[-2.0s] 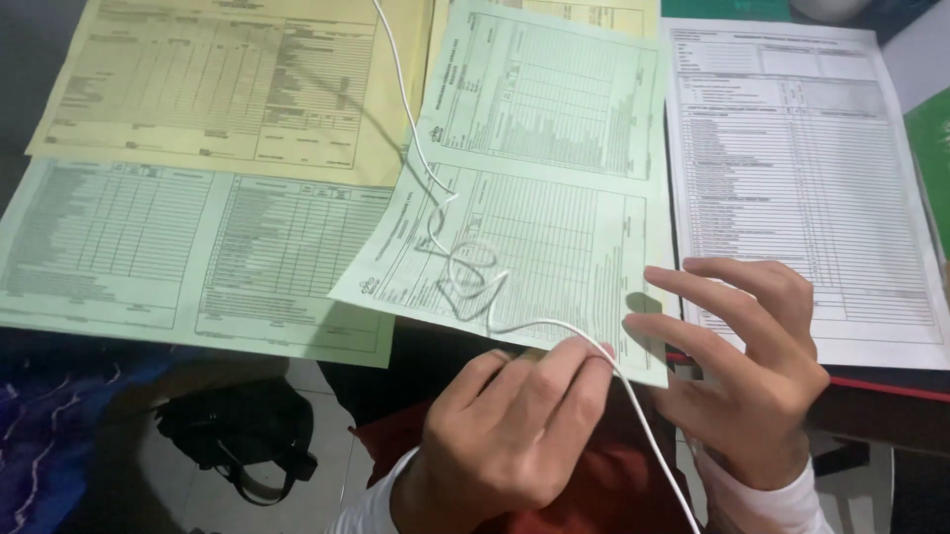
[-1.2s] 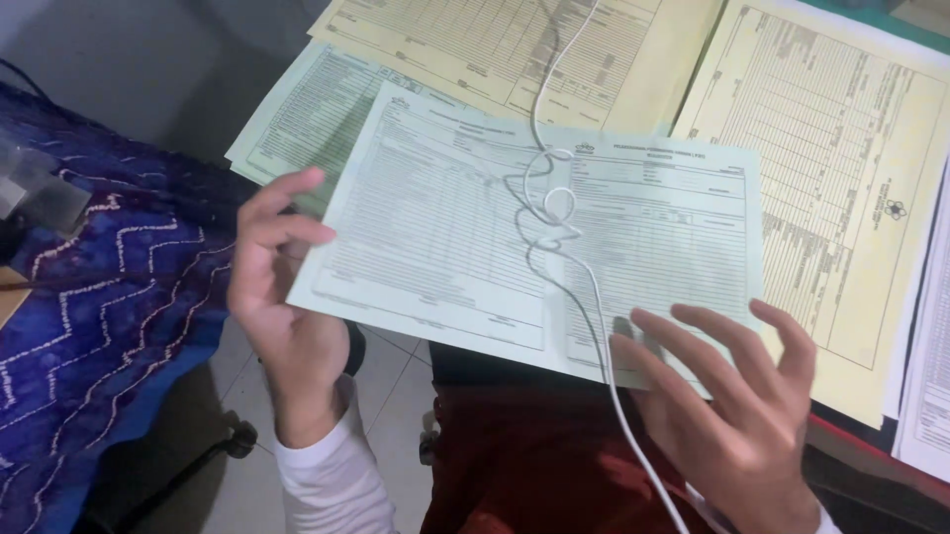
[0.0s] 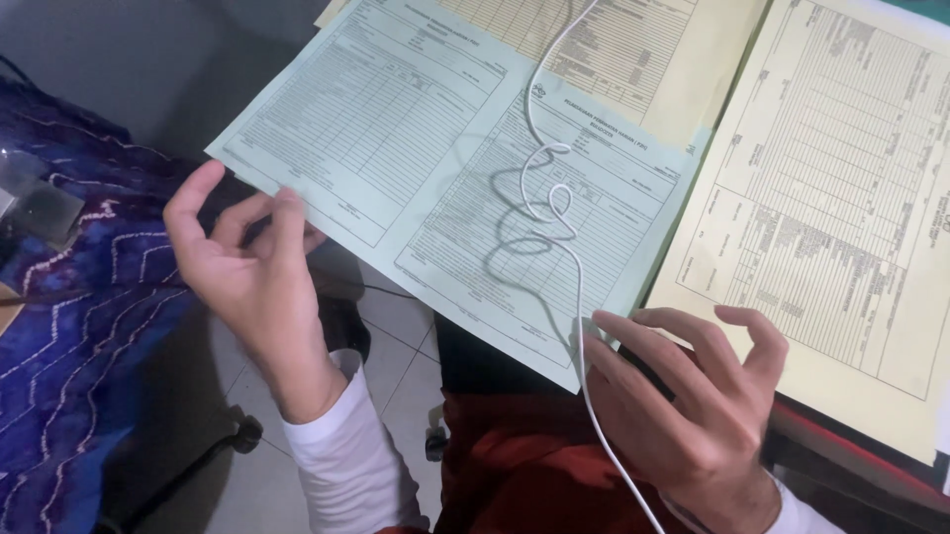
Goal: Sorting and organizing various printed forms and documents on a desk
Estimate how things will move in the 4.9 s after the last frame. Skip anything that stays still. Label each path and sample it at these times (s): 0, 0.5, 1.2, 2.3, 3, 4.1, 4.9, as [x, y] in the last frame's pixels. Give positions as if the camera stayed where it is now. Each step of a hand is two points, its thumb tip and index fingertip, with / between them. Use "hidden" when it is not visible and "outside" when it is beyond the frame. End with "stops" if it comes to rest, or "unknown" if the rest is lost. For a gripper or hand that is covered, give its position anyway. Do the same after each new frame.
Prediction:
green two-panel checklist form: [463, 175] [472, 170] [466, 173] [434, 173] stops
yellow printed form: [824, 208] [824, 208] [824, 208] [824, 208] [912, 201] [747, 190] outside
left hand: [292, 192]/[220, 172] [314, 196]/[279, 190] [308, 214]/[302, 206] [435, 264]/[366, 226] [869, 313]/[902, 333] [789, 363]/[825, 332] [643, 203]/[621, 106]
right hand: [592, 328]/[588, 345] [552, 364]/[609, 330] [547, 359]/[599, 338] [762, 417]/[778, 382] outside outside [832, 315]/[884, 233]

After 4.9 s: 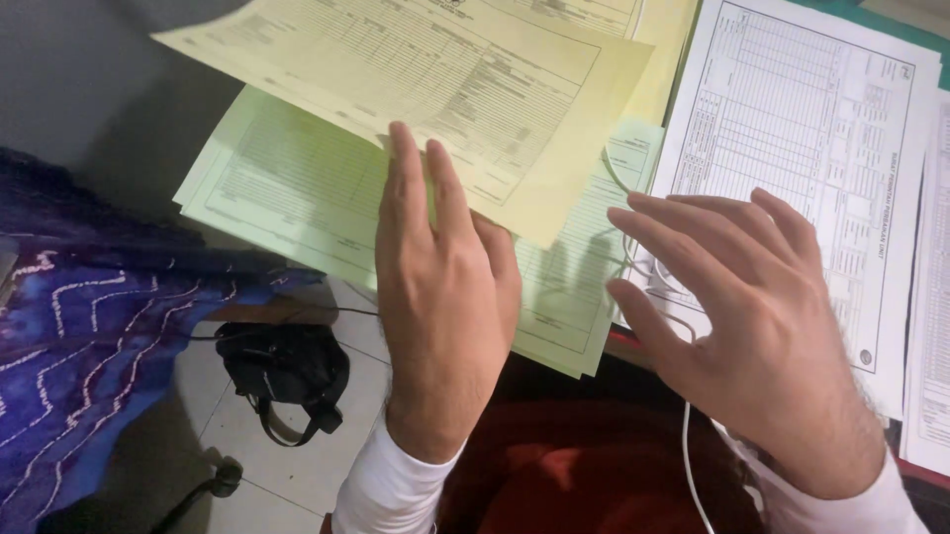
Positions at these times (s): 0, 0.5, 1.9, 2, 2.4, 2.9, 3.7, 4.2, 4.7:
yellow printed form: [430, 82] [435, 72] [471, 48] stops
white form with long table: [794, 171] [794, 171] [794, 171] [794, 171] [794, 171] [794, 171] [801, 193] [819, 198] [866, 230]
left hand: [468, 213]/[429, 142] [528, 212]/[460, 128] [572, 187]/[545, 108] [610, 198]/[597, 128] [764, 363]/[753, 333] [774, 344]/[766, 352] [821, 358]/[829, 356] [803, 350]/[824, 348] [870, 375]/[878, 372]
right hand: [611, 291]/[617, 220] [569, 282]/[563, 205] [731, 349]/[738, 267] [770, 367]/[783, 293] [808, 420]/[826, 361] [825, 420]/[842, 372] [912, 377]/[894, 374] [920, 390]/[936, 379] outside/[949, 389]

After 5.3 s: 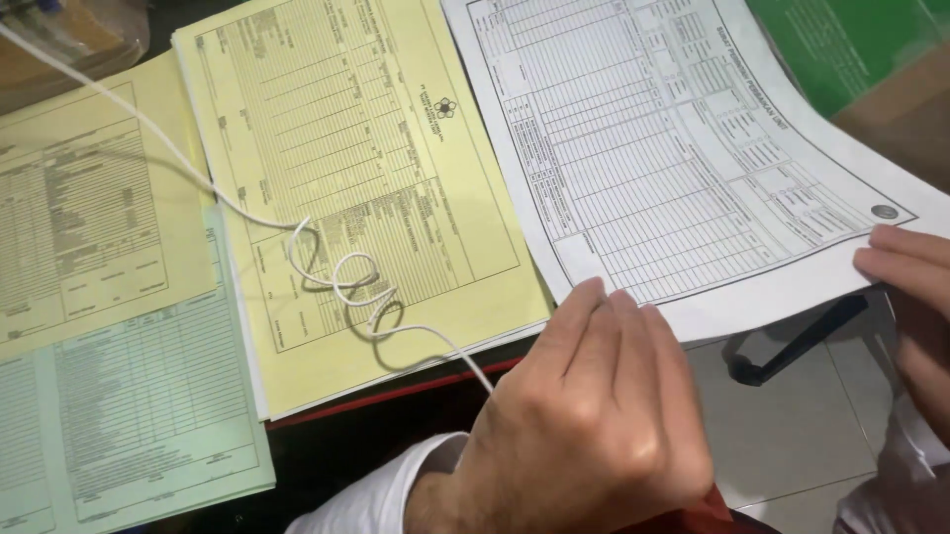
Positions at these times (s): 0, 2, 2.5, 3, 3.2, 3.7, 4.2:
white form with long table: [668, 156] [610, 129] [608, 123] [448, 212] stops
green four-panel form: hidden hidden hidden [167, 254] [96, 323] outside outside

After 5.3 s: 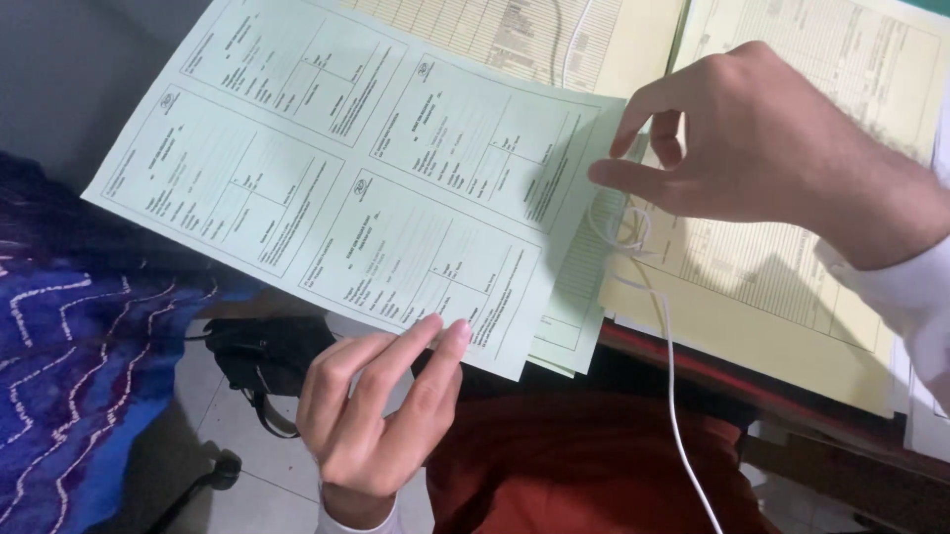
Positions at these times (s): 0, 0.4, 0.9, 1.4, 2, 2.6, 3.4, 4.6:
green four-panel form: [356, 160] [356, 172] [345, 167] [345, 160] [366, 166] [372, 163] [297, 151] [297, 151]
yellow printed form: [787, 237] [787, 237] [787, 237] [787, 237] [787, 237] [787, 237] [787, 237] [945, 255]
tangled white cable: [623, 225] [621, 213] [702, 149] [654, 252] stops
left hand: [446, 320]/[464, 327] [445, 333]/[465, 337] [451, 345]/[470, 340] [441, 383]/[407, 305] [234, 260]/[107, 238] [236, 269]/[120, 239] [865, 471]/[879, 424] [875, 419]/[853, 427]
right hand: [597, 182]/[621, 166] [620, 158]/[625, 160] [698, 70]/[721, 143] [563, 292]/[607, 229] [471, 408]/[445, 325] [480, 421]/[462, 322] [870, 466]/[880, 436] outside

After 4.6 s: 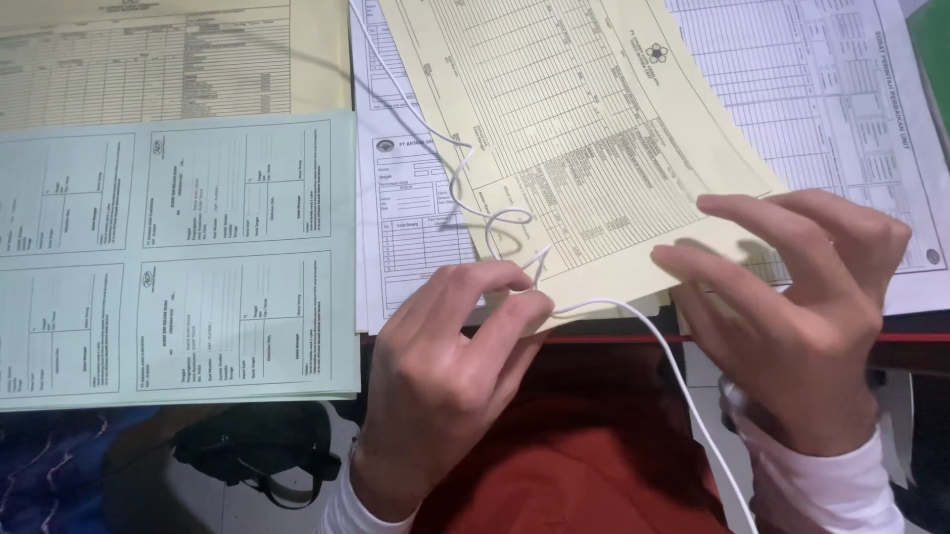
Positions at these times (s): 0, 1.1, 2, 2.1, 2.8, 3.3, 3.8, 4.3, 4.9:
yellow printed form: [572, 126] [597, 229] [386, 258] [246, 310] [49, 209] [83, 109] [52, 110] [45, 109] [45, 131]
left hand: [549, 296]/[533, 311] [521, 296]/[444, 186] [120, 436]/[69, 456] [17, 464]/outside outside [9, 284]/outside [110, 259]/[58, 209] [157, 254]/[125, 222] [185, 268]/[148, 224]

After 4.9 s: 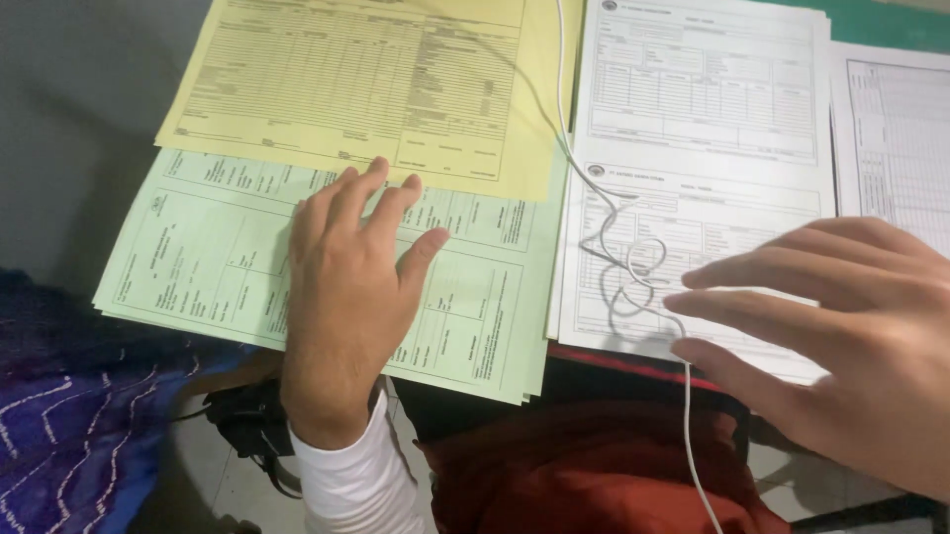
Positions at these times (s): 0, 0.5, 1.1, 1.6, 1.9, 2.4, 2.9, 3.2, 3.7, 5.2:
yellow printed form: [364, 86] [388, 93] [433, 85] [342, 72] [343, 74] [350, 72] [478, 82] [478, 82] [478, 82] hidden
white two-section form: [698, 175] [698, 175] [698, 175] [698, 175] [698, 175] [698, 175] [717, 189] [727, 196] [723, 204] [853, 230]
left hand: [442, 235]/[416, 187] [447, 239]/[449, 191] [431, 223]/[383, 140] [214, 10]/[129, 9] [246, 42]/[208, 24] [283, 30]/[213, 11] [467, 7]/outside [706, 336]/[739, 282] [703, 406]/[688, 378] [883, 352]/[843, 414]
right hand: [671, 350]/[671, 309] [800, 386]/[803, 360] [785, 404]/[788, 361] [778, 396]/[790, 363] [779, 395]/[789, 362] [781, 389]/[790, 359] [835, 385]/[811, 362] [869, 397]/[832, 373] [870, 388]/[861, 375] outside

